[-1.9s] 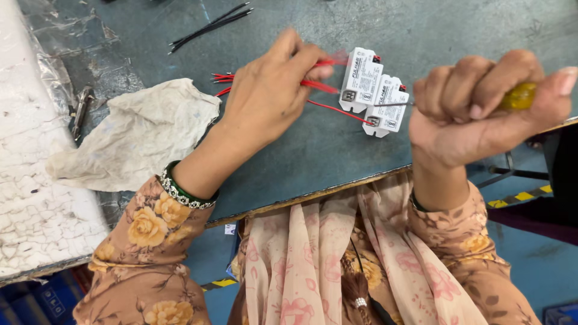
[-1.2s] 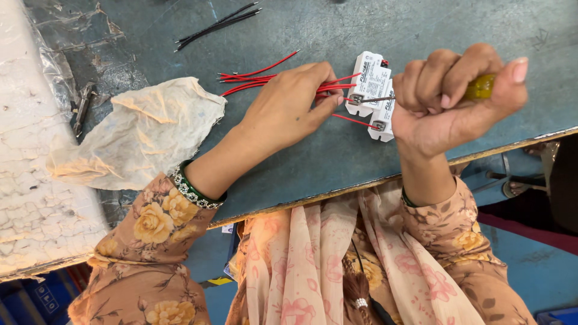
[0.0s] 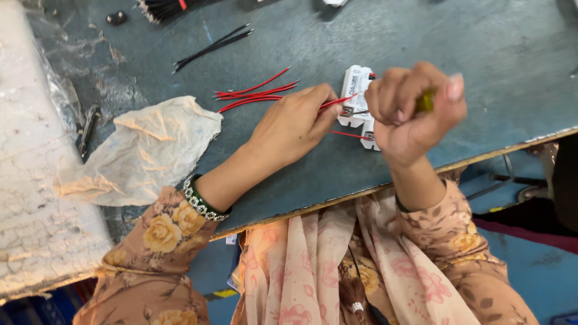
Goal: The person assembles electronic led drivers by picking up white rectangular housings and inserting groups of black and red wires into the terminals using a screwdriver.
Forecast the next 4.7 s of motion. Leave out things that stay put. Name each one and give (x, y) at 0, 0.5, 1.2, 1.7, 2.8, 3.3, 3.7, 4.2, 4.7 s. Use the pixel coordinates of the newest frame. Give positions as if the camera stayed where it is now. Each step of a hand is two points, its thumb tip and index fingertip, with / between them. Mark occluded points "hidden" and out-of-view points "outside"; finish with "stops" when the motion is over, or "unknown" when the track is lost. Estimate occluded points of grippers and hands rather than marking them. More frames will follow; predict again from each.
yellow-handled screwdriver: (414, 102) (410, 108) (457, 117) (458, 122) (456, 129) (444, 131) (449, 144) stops
white LED driver: (369, 133) (423, 129) (474, 126) (467, 128) (466, 127) (460, 128) stops
white LED driver: (356, 95) (379, 86) (425, 98) (420, 102) (413, 102) stops
white LED driver: hidden hidden outside outside (376, 79) (398, 82) (390, 85) stops
white LED driver: hidden outside outside outside outside outside outside outside (378, 14)
handful of red wires: (332, 103) (323, 15) outside outside (331, 47) (356, 63) outside outside outside
left hand: (339, 110)/(329, 106) (326, 21)/(322, 29) outside outside (353, 63)/(307, 62) (369, 69)/(348, 57) outside outside (344, 24)/outside
right hand: (464, 89)/(408, 116) (351, 120)/(370, 67) (410, 108)/(428, 84) (403, 116)/(425, 86) (397, 131)/(424, 91) (393, 129)/(420, 91) (399, 132)/(430, 103) (416, 117)/(438, 109) (415, 117)/(435, 112)

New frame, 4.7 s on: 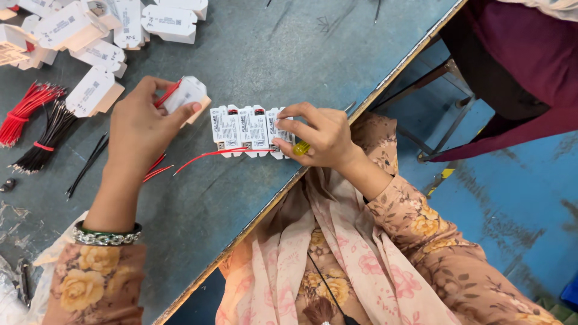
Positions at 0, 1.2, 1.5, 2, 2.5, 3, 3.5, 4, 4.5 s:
yellow-handled screwdriver: (312, 140) (322, 139) (321, 144) (324, 128) (332, 130) (330, 131) (330, 130) (330, 128) (324, 123)
white LED driver: (279, 132) (290, 133) (291, 132) (301, 119) (310, 123) (308, 121) (310, 122) (310, 119) (306, 115)
white LED driver: (254, 131) (254, 131) (254, 131) (276, 122) (286, 117) stops
white LED driver: (227, 130) (227, 130) (227, 130) (245, 126) (257, 131) stops
white LED driver: (187, 98) (162, 100) (167, 90) (217, 145) stops
white LED driver: (94, 92) (94, 92) (94, 92) (94, 92) (141, 94) (195, 114) (195, 114) (195, 115) (205, 130)
handful of red wires: (167, 95) (163, 78) (162, 74) (180, 97) (159, 95) (138, 92) (168, 98) (180, 97) (188, 119)
left hand: (195, 108)/(169, 93) (163, 81)/(149, 78) (193, 90)/(158, 84) (183, 108)/(178, 107) (133, 74)/(134, 92) (162, 90)/(159, 98) (180, 97)/(171, 102) (197, 100)/(190, 107) (201, 119)/(184, 128)
right hand: (275, 138)/(282, 127) (288, 132)/(290, 123) (281, 156)/(285, 120) (286, 140)/(291, 112) (294, 137)/(300, 110) (292, 137)/(300, 110) (291, 142)/(299, 111) stops

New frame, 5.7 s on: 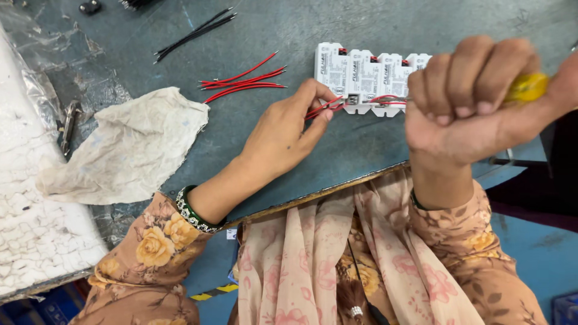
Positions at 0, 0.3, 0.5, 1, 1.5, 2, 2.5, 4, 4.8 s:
yellow-handled screwdriver: (497, 91) (465, 82) (467, 82) (462, 85) (424, 106) (420, 108) (446, 78) (386, 85) (519, 108)
handful of red wires: (322, 109) (326, 110) (325, 112) (320, 103) (326, 105) (329, 107) (293, 87) (310, 82) hidden
left hand: (327, 114)/(327, 100) (328, 117)/(322, 106) (330, 119)/(323, 105) (330, 111)/(323, 103) (332, 114)/(323, 104) (335, 115)/(325, 107) (303, 94)/(299, 87) (316, 88)/(308, 83) (226, 40)/(216, 26)
right hand: outside/(494, 109) (573, 58)/(470, 97) (567, 58)/(467, 98) (558, 65)/(460, 107) (482, 80)/(421, 124) (469, 79)/(417, 122) (529, 52)/(440, 99) (431, 50)/(384, 97) (576, 85)/(553, 122)

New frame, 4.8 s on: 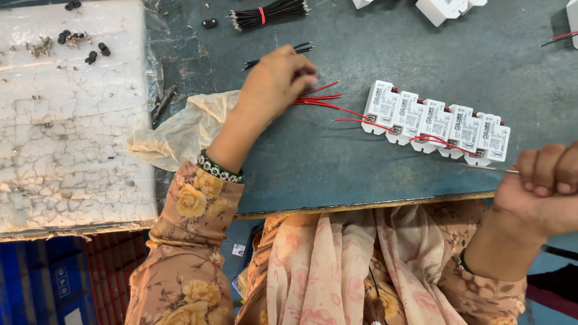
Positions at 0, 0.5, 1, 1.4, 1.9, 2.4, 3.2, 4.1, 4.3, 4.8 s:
yellow-handled screwdriver: (542, 175) (548, 186) (543, 181) (475, 169) (444, 150) (418, 134) (431, 137) (485, 146) (468, 141) (516, 168)
banded bundle of black wires: (269, 14) (269, 14) (269, 14) outside (379, 97) (366, 93) (357, 84) outside (298, 21) (298, 21)
handful of black wires: hidden hidden hidden hidden hidden hidden hidden (421, 143) (419, 129) (406, 128)
left hand: (314, 74)/(309, 65) (316, 63)/(317, 53) (303, 48)/(305, 35) (294, 7)/outside (406, 104)/(407, 81) (402, 94)/(396, 74) (390, 80)/(381, 45) (306, 23)/outside (397, 124)/(403, 102) (397, 137)/(408, 133)
right hand: outside/(573, 191) outside outside/(577, 195) (464, 162)/(442, 168) (430, 89)/(424, 100) (417, 86)/(411, 109) (403, 99)/(393, 107) (451, 132)/(446, 133) (435, 125)/(427, 124) (478, 147)/(470, 132)

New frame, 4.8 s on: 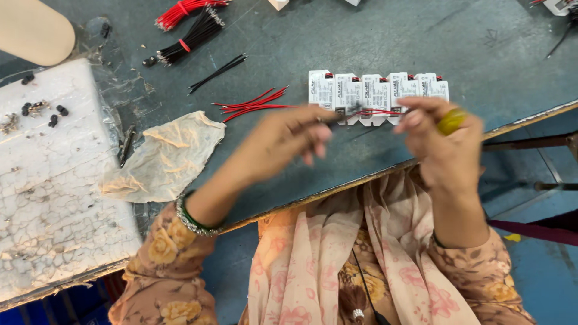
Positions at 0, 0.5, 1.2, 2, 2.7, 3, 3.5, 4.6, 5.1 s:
yellow-handled screwdriver: (450, 123) (408, 148) (427, 123) (417, 160) (405, 157) (410, 160) (489, 147) (397, 170) (473, 169)
white LED driver: (434, 92) (434, 92) (415, 107) (392, 147) (378, 144) stops
white LED driver: (406, 94) (406, 94) (388, 106) (357, 119) stops
handful of black wires: (334, 117) (363, 142) (338, 128) (364, 183) (354, 137) (354, 141) (335, 143) (338, 158) (344, 154)
left hand: (327, 129)/(340, 121) (362, 152)/(362, 154) (332, 136)/(341, 119) (370, 196)/(365, 180) (357, 153)/(348, 137) (354, 152)/(351, 136) (343, 152)/(336, 144) (341, 169)/(337, 162) (352, 160)/(343, 152)
right hand: (408, 113)/(400, 100) (370, 140)/(370, 136) (390, 132)/(401, 92) (382, 169)/(391, 130) (370, 168)/(377, 130) (375, 168)/(384, 130) (493, 132)/(442, 144) (368, 169)/(369, 167) (533, 169)/(448, 175)

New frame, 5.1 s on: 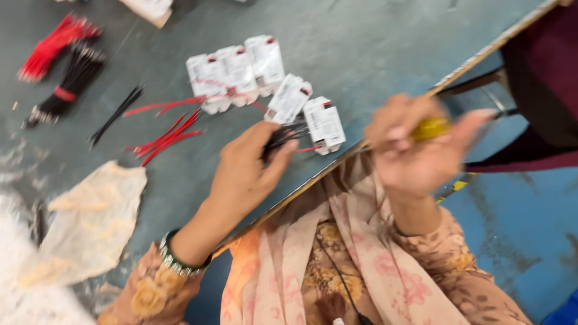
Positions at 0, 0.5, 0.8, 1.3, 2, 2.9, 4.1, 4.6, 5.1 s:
yellow-handled screwdriver: (420, 131) (408, 118) (399, 120) (378, 131) (414, 120) (370, 143) (362, 121) (443, 128) (377, 117)
white LED driver: (324, 125) (324, 125) (324, 125) (324, 125) (324, 125) (419, 101) (352, 83) stops
white LED driver: (288, 100) (288, 100) (288, 100) (288, 100) (288, 100) (344, 111) (309, 121) stops
handful of black wires: (282, 139) (306, 142) (305, 139) (310, 140) (316, 130) (305, 103) (270, 116) (292, 116) (294, 118)
left hand: (291, 144)/(280, 136) (304, 150)/(293, 146) (303, 148)/(292, 146) (305, 149)/(296, 146) (311, 147)/(307, 138) (308, 123)/(307, 102) (275, 136)/(275, 126) (288, 132)/(278, 127) (289, 132)/(278, 128)
right hand: (481, 122)/(395, 142) (483, 97)/(403, 129) (469, 100)/(395, 127) (420, 119)/(377, 134) (447, 130)/(414, 135) (339, 141)/(364, 109) (315, 122)/(318, 102) (534, 118)/(432, 141) (428, 105)/(377, 119)

